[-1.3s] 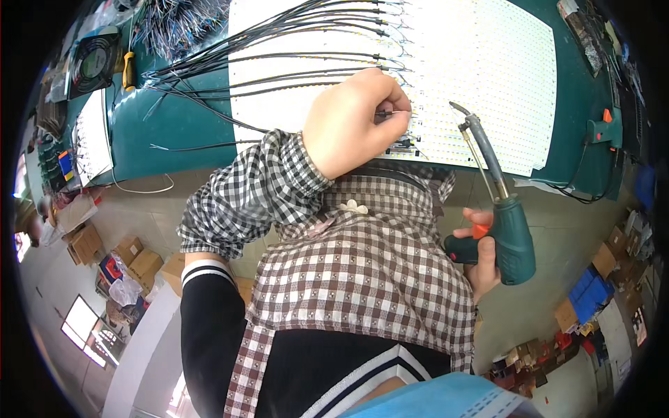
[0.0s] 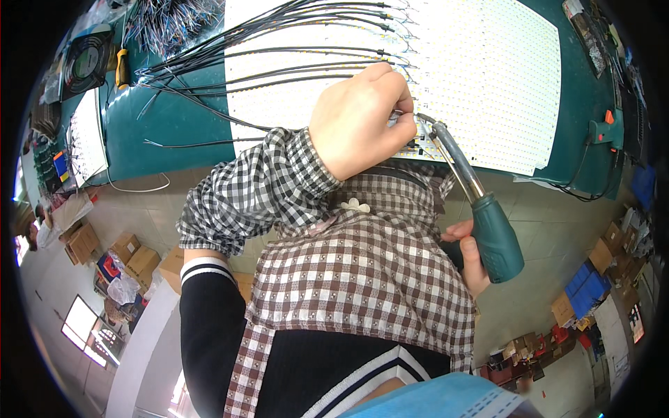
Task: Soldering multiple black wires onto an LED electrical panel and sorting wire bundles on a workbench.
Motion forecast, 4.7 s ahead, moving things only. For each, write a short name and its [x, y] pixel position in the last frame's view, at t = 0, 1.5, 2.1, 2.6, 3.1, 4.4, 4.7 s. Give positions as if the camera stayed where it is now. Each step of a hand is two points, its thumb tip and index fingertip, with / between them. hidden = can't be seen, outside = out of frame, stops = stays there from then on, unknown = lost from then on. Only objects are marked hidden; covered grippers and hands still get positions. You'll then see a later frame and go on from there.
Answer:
green soldering gun: [490, 223] [503, 231] [505, 232] [501, 232] [493, 236] stops
right hand: [468, 236]/[459, 229] [487, 244]/[476, 227] [486, 246]/[480, 221] [483, 246]/[479, 220] [474, 249]/[469, 227] [461, 244]/[455, 238] [464, 248]/[457, 239]

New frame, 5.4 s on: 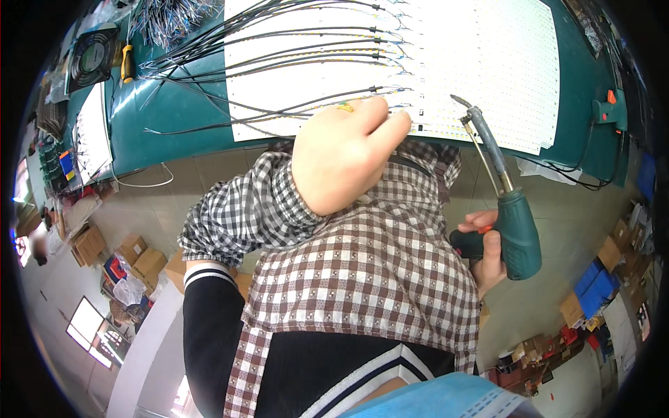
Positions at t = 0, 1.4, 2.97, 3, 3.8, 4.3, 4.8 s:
green soldering gun: [513, 217] [495, 228] [495, 227] [495, 227] [596, 130] [588, 106] [586, 86]
white LED panel with wires: [400, 56] [400, 56] [400, 56] [400, 56] [400, 56] [375, 59] [349, 53]
left hand: [383, 135]/[394, 124] [399, 122]/[399, 115] [397, 122]/[397, 115] [397, 122]/[396, 115] [216, 149]/[201, 147] [229, 156]/[220, 159] [291, 157]/[289, 126]
right hand: [489, 233]/[484, 216] [474, 242]/[464, 233] [474, 240]/[463, 230] [474, 240]/[463, 230] [602, 145]/[579, 105] [600, 115]/[570, 74] [600, 104]/[573, 63]

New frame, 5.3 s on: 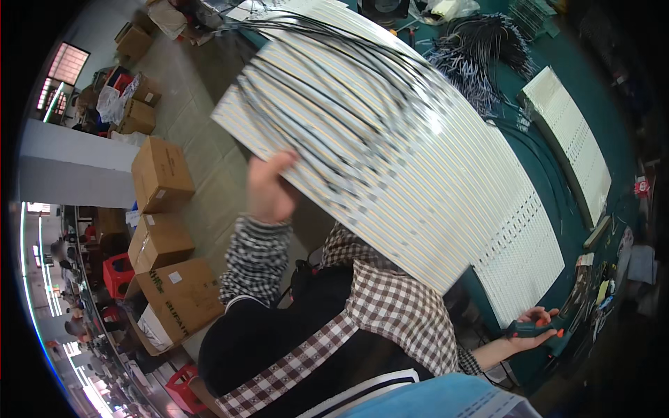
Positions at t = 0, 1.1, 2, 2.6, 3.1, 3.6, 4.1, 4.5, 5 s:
green soldering gun: [554, 324] [554, 358] [561, 352] [565, 376] [561, 367] stops
white LED panel with wires: [371, 141] [280, 22] [315, 14] stops
large bundle of black wires: [481, 40] [481, 40] [481, 40] [499, 77] [512, 62] [566, 85] [637, 203] [621, 229] [616, 244]
yellow rubber band: hidden hidden hidden hidden [521, 51] [567, 89] [622, 164] [611, 193] [612, 200]
left hand: [283, 152]/[289, 130] [214, 18]/[214, 12] [546, 189]/[556, 168] [506, 68]/[493, 44] [515, 58]/[502, 37] [583, 59]/[579, 42] [601, 180]/[597, 171] [590, 205]/[585, 196] [597, 210]/[598, 203]
right hand: [553, 332]/[556, 309] [544, 370]/[546, 351] [536, 363]/[537, 341] [540, 383]/[541, 368] [544, 372]/[539, 354] [530, 364]/[517, 371] [622, 182]/[624, 183] [611, 207]/[613, 207] [612, 207]/[615, 207]

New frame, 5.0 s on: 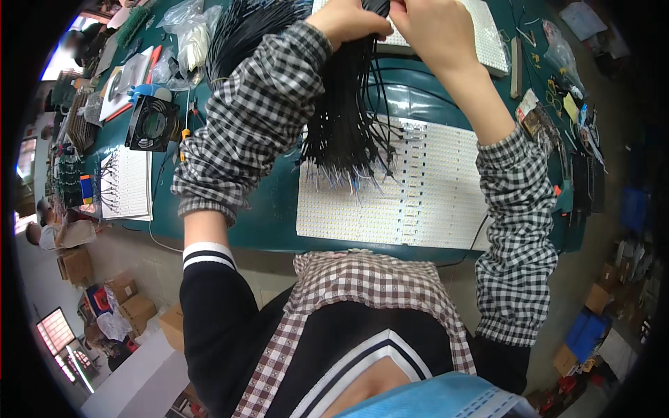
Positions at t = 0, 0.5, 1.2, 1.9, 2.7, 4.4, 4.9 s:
green soldering gun: [542, 201] [542, 201] [542, 201] [541, 200] [540, 198] [644, 281] [544, 206]
large bundle of black wires: [348, 68] [360, 68] [382, 21] [356, 53] [384, 57] [355, 65] [355, 65]
small bunch of black wires: hidden hidden hidden hidden hidden [364, 103] [363, 173]
left hand: [395, 29]/[392, 22] [400, 52]/[388, 54] outside [317, 43]/[340, 51] [419, 50]/[419, 35] [370, 99]/[384, 88] [367, 180]/[372, 169]
right hand: [398, 7]/[405, 1] [447, 4]/[456, 1] [449, 22]/outside [399, 52]/[385, 23] [528, 206]/[535, 216] [644, 286]/[644, 258] [546, 233]/[531, 212]

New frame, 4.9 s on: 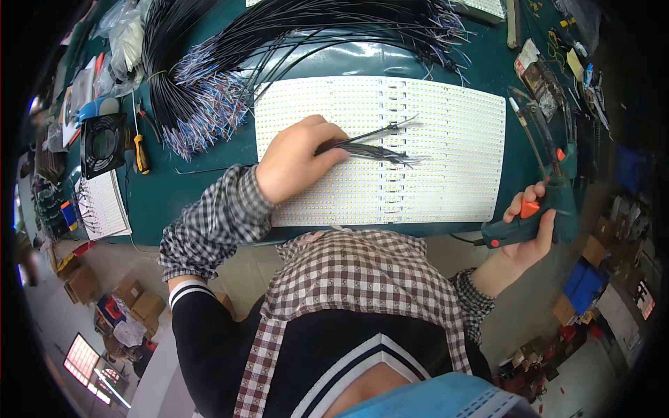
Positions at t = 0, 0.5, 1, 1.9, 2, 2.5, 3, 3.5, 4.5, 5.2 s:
green soldering gun: [557, 202] [533, 204] [518, 196] [503, 196] [503, 197] [502, 194] [498, 199] [497, 199] [495, 189] [499, 197]
black wire: hidden [397, 125] [371, 92] [374, 95] [374, 96] [375, 93] [378, 96] [378, 96] [398, 188] [358, 131]
left hand: [342, 152]/[346, 138] [391, 128]/[387, 121] [382, 94]/[377, 88] [383, 97]/[380, 91] [382, 98]/[379, 92] [386, 97]/[382, 92] [386, 98]/[383, 93] [386, 98]/[382, 93] [413, 192]/[414, 184] [390, 135]/[384, 127]
right hand: [552, 213]/[536, 185] [524, 209]/[512, 187] [503, 198]/[498, 173] [480, 190]/[479, 168] [480, 191]/[478, 169] [481, 188]/[478, 166] [477, 190]/[472, 169] [474, 192]/[471, 170] [433, 193]/[453, 170] [448, 194]/[462, 176]

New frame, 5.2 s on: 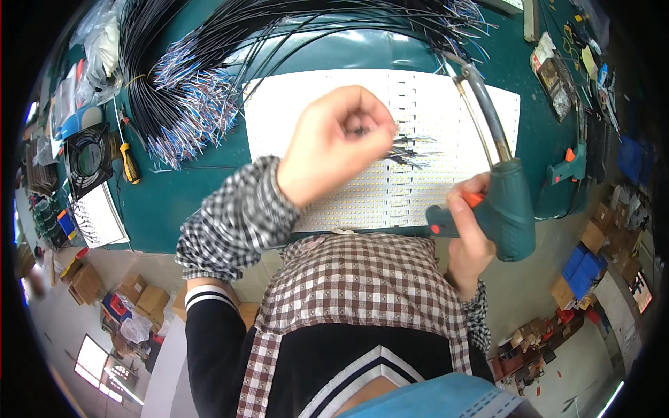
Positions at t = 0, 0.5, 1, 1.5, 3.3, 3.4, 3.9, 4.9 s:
green soldering gun: [506, 196] [507, 192] [495, 191] [488, 188] [501, 189] [501, 189] [495, 189] [488, 183]
black wire: [359, 131] [373, 89] [378, 93] [380, 94] [376, 91] stops
left hand: [394, 136]/[388, 127] [385, 93]/[381, 88] stops
right hand: [456, 200]/[472, 181] [491, 206]/[484, 178] [475, 203]/[472, 177] [461, 202]/[461, 192] [482, 199]/[479, 174] [481, 199]/[479, 174] [471, 201]/[470, 176] [462, 197]/[460, 192]

